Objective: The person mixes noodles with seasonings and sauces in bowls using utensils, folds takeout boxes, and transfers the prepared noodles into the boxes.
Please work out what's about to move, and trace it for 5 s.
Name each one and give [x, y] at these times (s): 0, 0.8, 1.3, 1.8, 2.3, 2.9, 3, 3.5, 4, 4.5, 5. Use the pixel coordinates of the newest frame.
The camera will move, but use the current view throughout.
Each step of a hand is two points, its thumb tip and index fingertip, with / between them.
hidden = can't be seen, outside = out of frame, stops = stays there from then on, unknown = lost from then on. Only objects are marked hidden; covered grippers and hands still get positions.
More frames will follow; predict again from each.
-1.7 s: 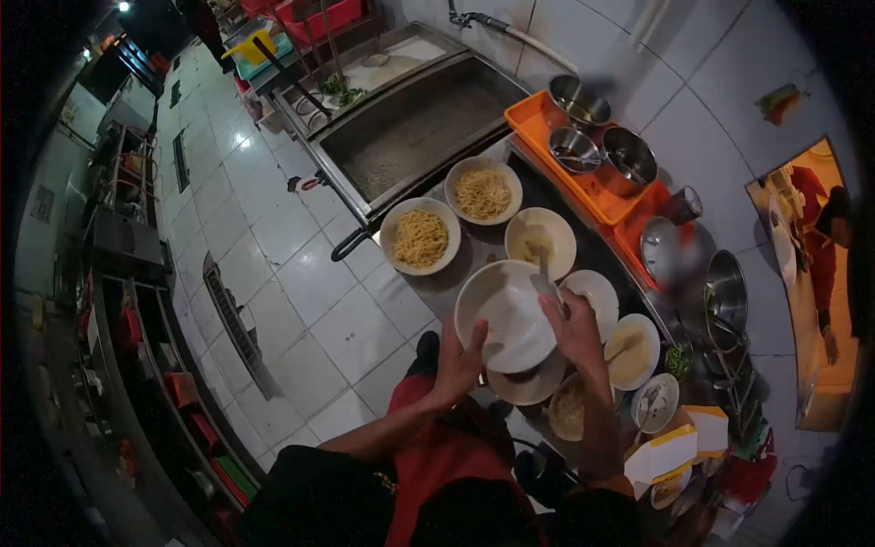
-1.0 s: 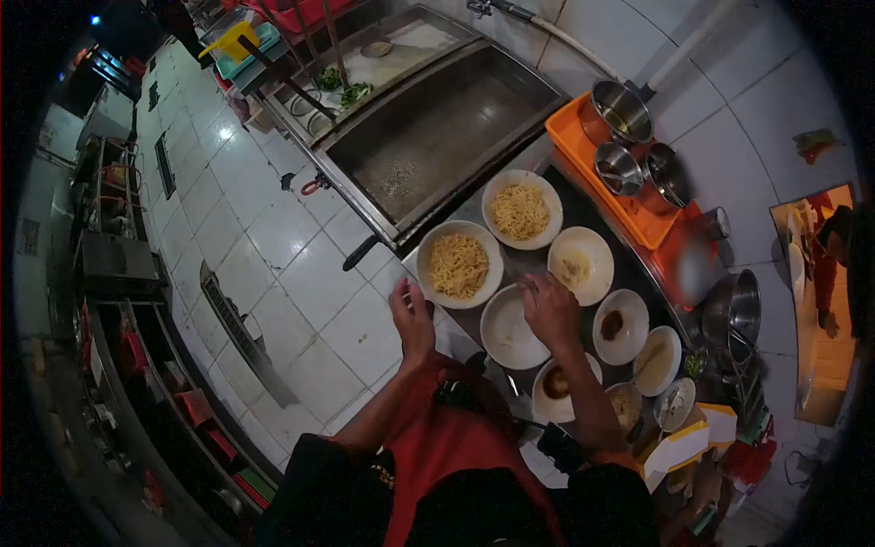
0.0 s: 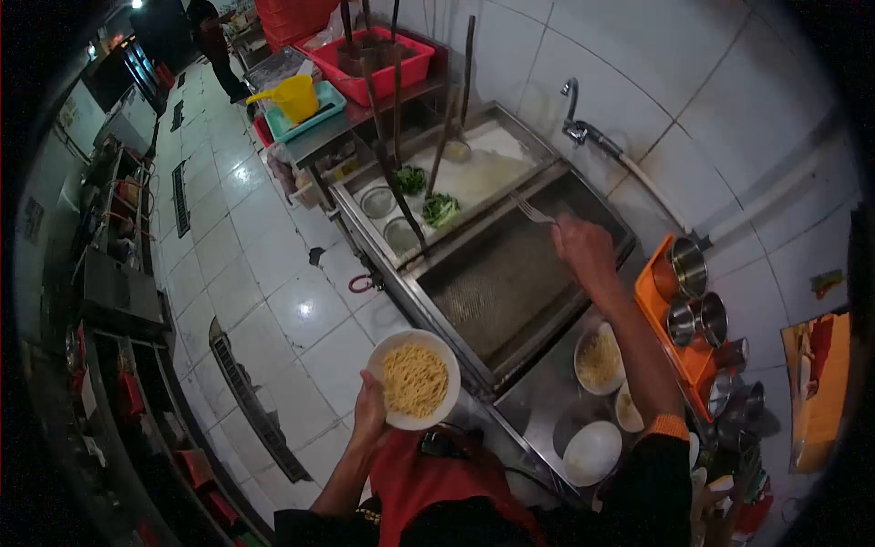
white noodle mixing bowl: [413, 379] [288, 290] [315, 283] [310, 274] [313, 258] [359, 266] [374, 267] [521, 284] [477, 304] [290, 246] [286, 203]
long-handled metal noodle strainer: [457, 149] [473, 162] [464, 133] [464, 141] [464, 103] [461, 131] [466, 113] [552, 198] [529, 80] [375, 75] [375, 122]
left hand: [363, 373]/[391, 367] [258, 279]/[278, 293] [288, 258]/[310, 279] [286, 255]/[309, 271] [277, 235]/[307, 251] [323, 236]/[348, 262] [339, 233]/[369, 260] [479, 243]/[504, 266] [428, 253]/[463, 273] [263, 221]/[286, 237] [251, 195]/[279, 207]
right hand: [558, 229]/[565, 234] [524, 170]/[529, 170] [490, 170]/[486, 181] [476, 176]/[471, 186] [484, 161]/[474, 172] [491, 173]/[483, 182] [499, 168]/[490, 180] [554, 389]/[526, 406] [608, 276]/[592, 294] [425, 55]/[435, 55] [416, 87]/[424, 87]

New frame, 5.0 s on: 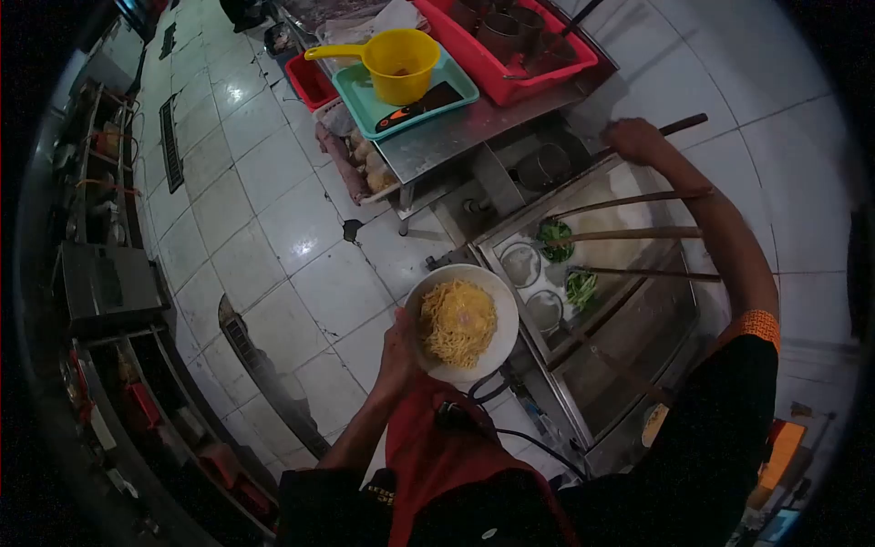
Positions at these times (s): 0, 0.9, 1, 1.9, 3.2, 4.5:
white noodle mixing bowl: [461, 323] [593, 508] [616, 500] [663, 494] [659, 500] [699, 508]
metal fork: hidden [713, 491] [707, 486] [661, 475] [662, 518] [684, 516]
left hand: [400, 307]/[428, 304] [588, 491]/[585, 478] [616, 482]/[610, 473] [663, 489]/[656, 475] [659, 495]/[651, 482] [698, 508]/[707, 507]
right hand: [611, 145]/[615, 144] [709, 504]/[712, 499] [703, 499]/[705, 494] [662, 483]/[663, 480] [659, 528]/[664, 522] [680, 521]/[682, 518]

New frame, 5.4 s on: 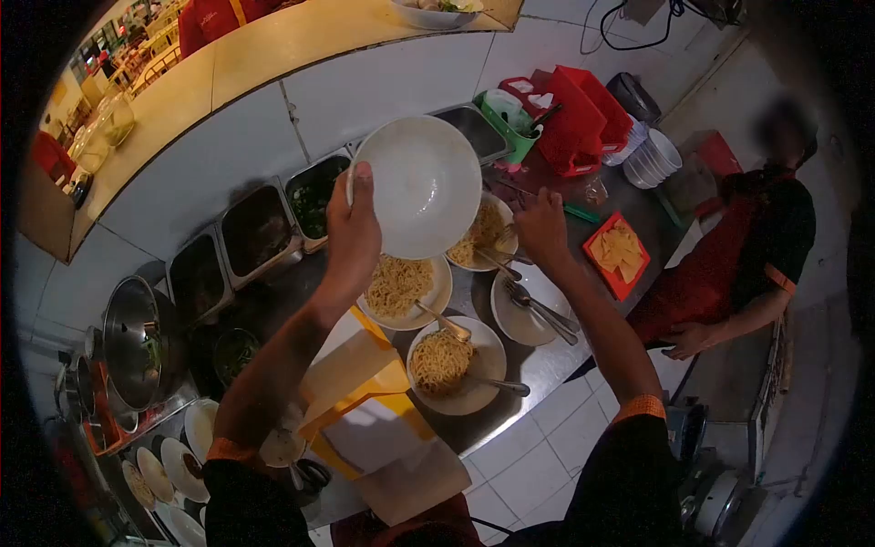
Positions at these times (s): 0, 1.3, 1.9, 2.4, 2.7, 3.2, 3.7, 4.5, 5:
white noodle mixing bowl: [414, 187] [174, 540] [167, 536] stops
white sauce-stained noodle bowl: [140, 486] [140, 486] [141, 486] [131, 501] [179, 507] [521, 274] [557, 235] [350, 369] outside
metal fork: [513, 189] [136, 482] [136, 475] [123, 505] [168, 532] [558, 312] [563, 324] [592, 307] [215, 474]
left hand: [361, 168]/[378, 173] [172, 545]/[179, 540] [131, 503]/[139, 506] [112, 516]/[117, 496] [132, 516]/[152, 497] [518, 286]/[498, 231] [557, 266]/[575, 222] [257, 403]/[307, 379] outside
right hand: [525, 224]/[524, 218] [138, 481]/[139, 481] [137, 473]/[136, 471] [130, 507]/[128, 505] [182, 544]/[181, 539] [570, 317]/[567, 309] [582, 336]/[583, 324] [612, 314]/[613, 309] [237, 491]/[233, 481]

